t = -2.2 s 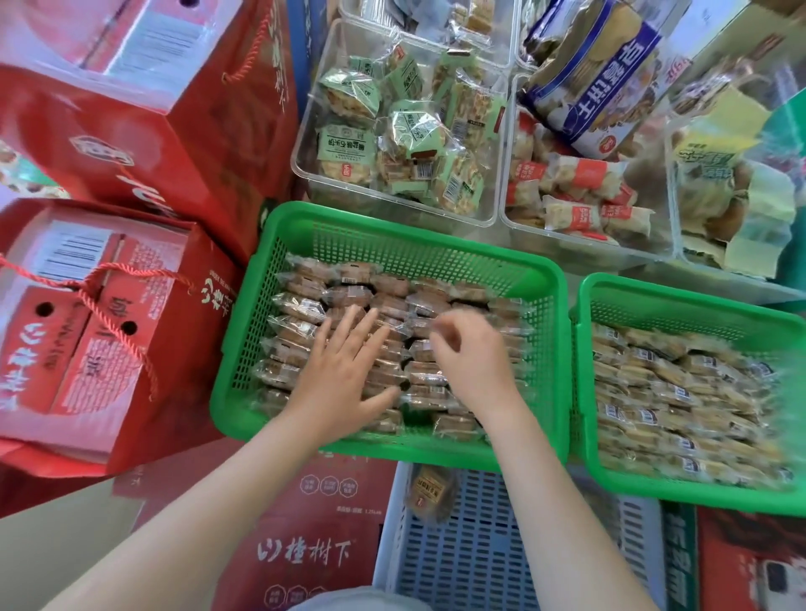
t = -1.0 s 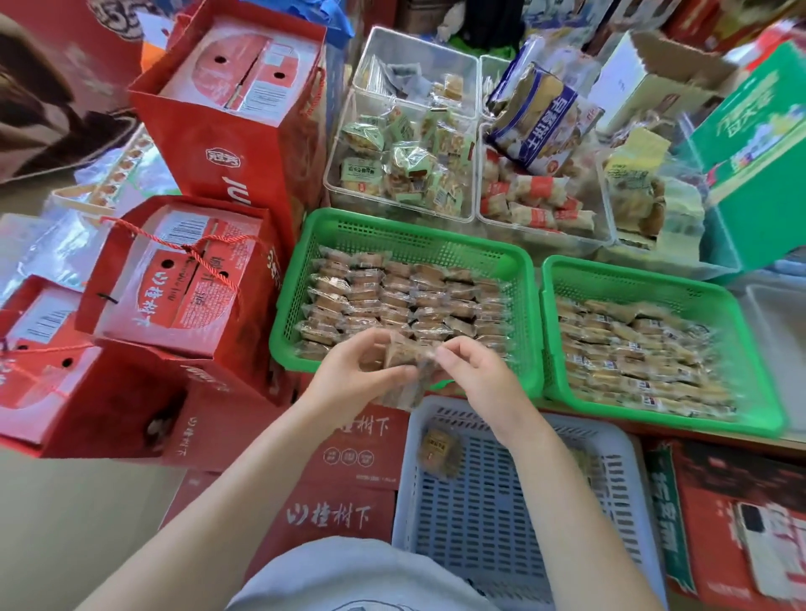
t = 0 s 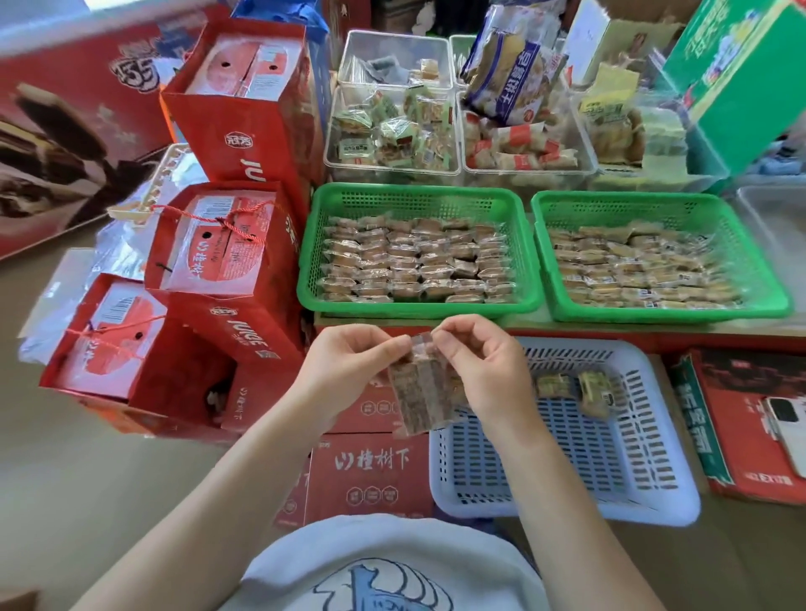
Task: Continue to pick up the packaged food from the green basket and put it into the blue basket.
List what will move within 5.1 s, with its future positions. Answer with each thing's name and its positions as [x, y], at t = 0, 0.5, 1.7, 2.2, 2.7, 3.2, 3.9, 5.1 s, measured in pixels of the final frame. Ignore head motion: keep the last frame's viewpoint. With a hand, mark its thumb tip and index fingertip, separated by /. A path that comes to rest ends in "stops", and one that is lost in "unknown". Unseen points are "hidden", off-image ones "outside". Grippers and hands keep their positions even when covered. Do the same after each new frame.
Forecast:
clear-wrapped brown biscuit packet: [422, 388] [417, 414] [406, 360] [416, 264] [401, 298] [408, 299] stops
clear-wrapped brown biscuit packet: [404, 290] [404, 290] [404, 290] [404, 290] [404, 290] [404, 290] [402, 289] [410, 309]
left hand: [412, 336]/[404, 358] [420, 383]/[407, 381] [402, 329]/[405, 332] [384, 267]/[389, 256] [391, 297]/[390, 289] [411, 303]/[404, 292] [410, 302]/[404, 292] [406, 276]/[411, 286]
right hand: [436, 329]/[433, 334] [419, 357]/[416, 375] [407, 316]/[405, 316] [421, 275]/[419, 255] [408, 298]/[411, 292] [412, 279]/[413, 278] [423, 287]/[412, 281] [419, 274]/[429, 272]

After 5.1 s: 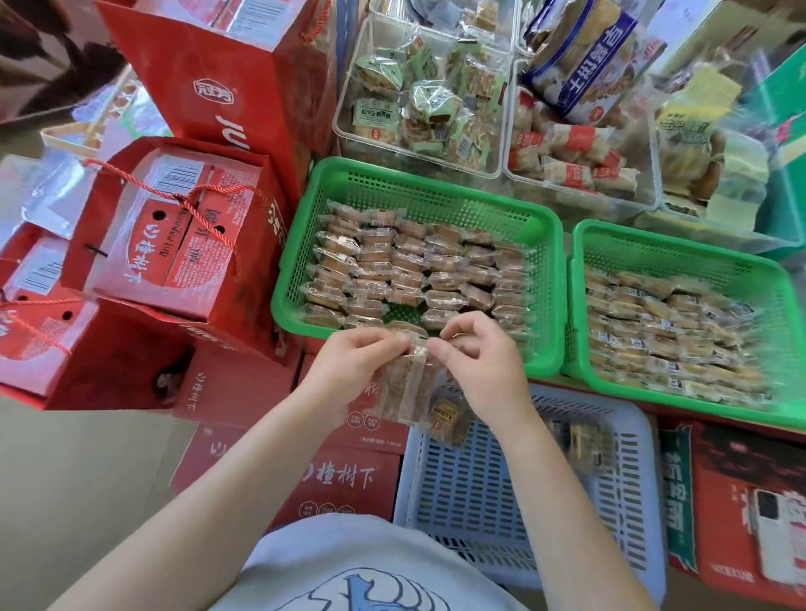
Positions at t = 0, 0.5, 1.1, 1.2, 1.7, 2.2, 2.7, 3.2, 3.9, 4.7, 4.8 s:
clear-wrapped brown biscuit packet: [408, 382] [426, 384] [399, 343] [409, 352] [398, 377] [408, 381] [428, 299] [403, 310] stops
clear-wrapped brown biscuit packet: [405, 296] [405, 296] [405, 296] [405, 296] [405, 296] [405, 296] [405, 296] [405, 296] [408, 299] [418, 303] [420, 329]
left hand: [411, 336]/[414, 352] [421, 362]/[416, 345] [398, 365]/[397, 332] [404, 385]/[398, 348] [409, 340]/[412, 346] [405, 336]/[399, 349] [380, 313]/[384, 295] [386, 328]/[376, 309] [407, 326]/[402, 305] [417, 311]/[412, 282] [418, 331]/[418, 307]
right hand: [428, 339]/[441, 338] [444, 334]/[436, 340] [441, 333]/[436, 336] [444, 330]/[437, 338] [406, 331]/[410, 332] [418, 329]/[424, 340] [446, 305]/[456, 308] [418, 303]/[420, 304] [414, 300]/[427, 296] [442, 292]/[439, 302] [434, 298]/[435, 303]

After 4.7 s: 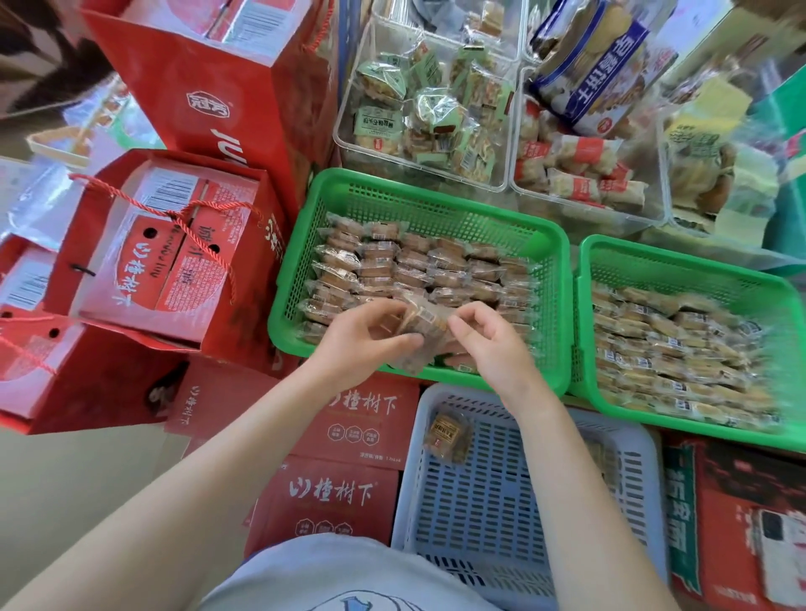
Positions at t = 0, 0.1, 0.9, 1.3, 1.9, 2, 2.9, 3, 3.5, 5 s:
clear-wrapped brown biscuit packet: [422, 328] [424, 356] [442, 402] [439, 429] [409, 465] [407, 458] [419, 298] [417, 306] [406, 311] hidden
clear-wrapped brown biscuit packet: [409, 295] [409, 295] [409, 295] [409, 295] [409, 295] [409, 295] [409, 295] [409, 295] [409, 295] [433, 342]
left hand: [421, 338]/[416, 305] [422, 359]/[422, 333] [394, 394]/[401, 388] [394, 420]/[399, 421] [404, 427]/[397, 421] [395, 421]/[393, 420] [395, 341]/[387, 305] [394, 339]/[383, 306] [408, 334]/[406, 295] [403, 302]/[405, 291]
right hand: [448, 317]/[444, 327] [440, 324]/[440, 329] [492, 355]/[487, 393] [492, 385]/[484, 411] [429, 426]/[432, 436] [428, 419]/[433, 431] [436, 310]/[453, 314] [432, 312]/[444, 313] [416, 306]/[416, 300] [466, 322]/[465, 323]

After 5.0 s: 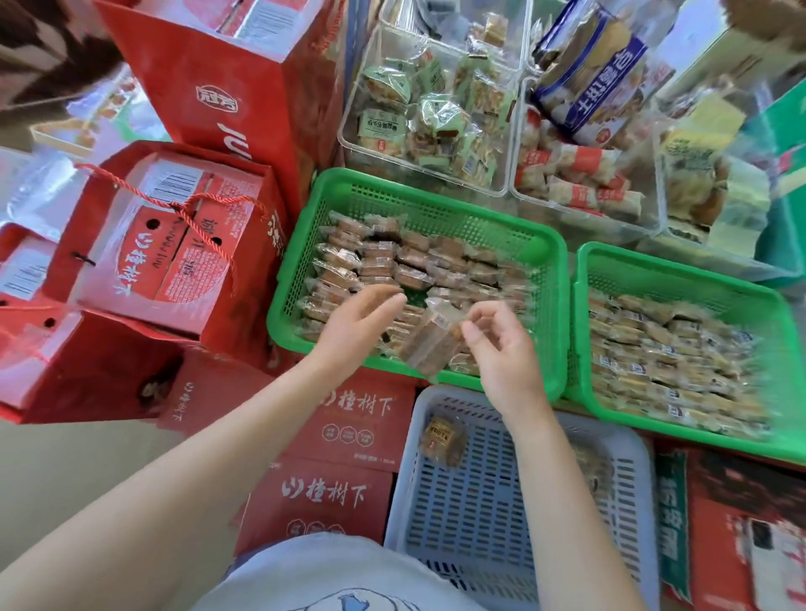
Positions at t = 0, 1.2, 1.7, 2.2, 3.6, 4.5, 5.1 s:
clear-wrapped brown biscuit packet: [432, 340] [431, 440] [428, 438] [429, 454] [412, 284] [411, 297] [411, 297]
left hand: [403, 300]/[405, 289] [415, 446]/[407, 402] [421, 480]/[401, 445] [426, 405]/[423, 410] [385, 323]/[372, 284] [408, 319]/[401, 283] [408, 319]/[402, 283]
right hand: [465, 321]/[464, 322] [475, 407]/[457, 413] [470, 430]/[464, 435] [459, 407]/[459, 412] [433, 282]/[436, 287] [424, 281]/[435, 273] [440, 276]/[445, 280]

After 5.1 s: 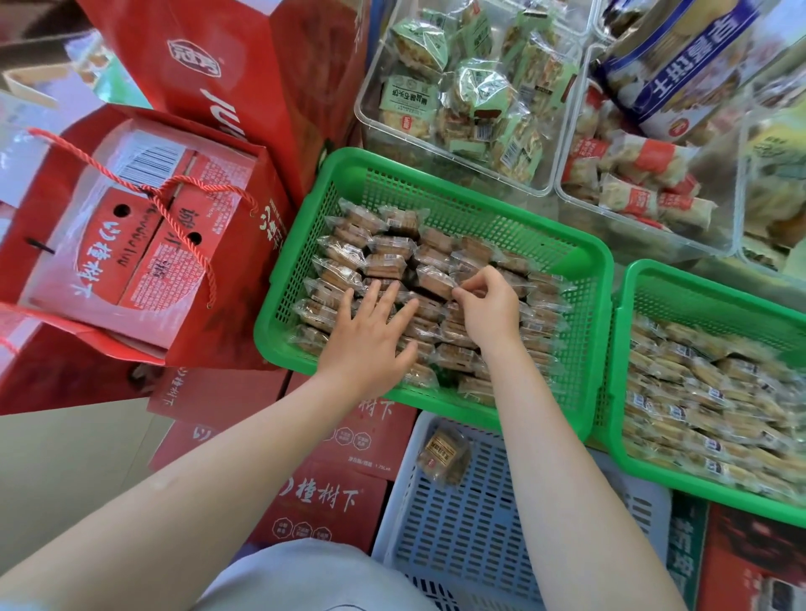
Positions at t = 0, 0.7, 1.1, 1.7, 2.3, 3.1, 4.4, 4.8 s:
clear-wrapped brown biscuit packet: [435, 283] [427, 278] [434, 356] [410, 496] [430, 515] [403, 585] [432, 282] [416, 291]
left hand: [417, 337]/[414, 292] [395, 355]/[389, 307] [439, 348]/[420, 284] [426, 444]/[424, 441] [416, 540]/[427, 484] [418, 536]/[411, 535] [409, 310]/[408, 265] [412, 302]/[416, 255]
right hand: [459, 287]/[464, 292] [454, 284]/[450, 285] [479, 330]/[477, 335] [444, 456]/[459, 466] [504, 498]/[479, 489] [442, 541]/[438, 561] [458, 292]/[450, 265] [430, 288]/[437, 294]

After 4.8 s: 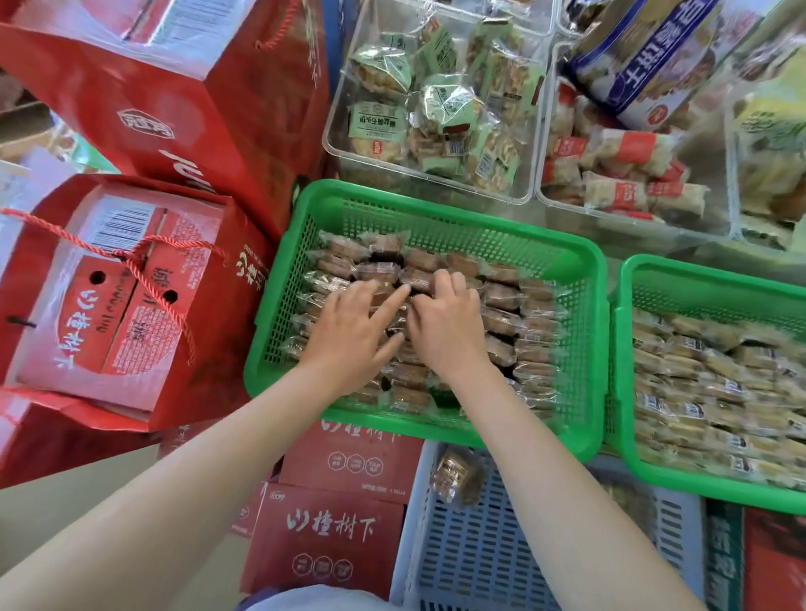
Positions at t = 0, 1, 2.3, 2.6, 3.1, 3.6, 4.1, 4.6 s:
clear-wrapped brown biscuit packet: [417, 278] [429, 269] outside outside outside outside outside [350, 590]
left hand: [401, 329]/[400, 280] [407, 334]/[407, 297] outside outside outside outside outside [320, 577]/[348, 565]
right hand: [418, 311]/[426, 316] [459, 257]/[450, 260] outside outside outside outside outside outside/[372, 548]

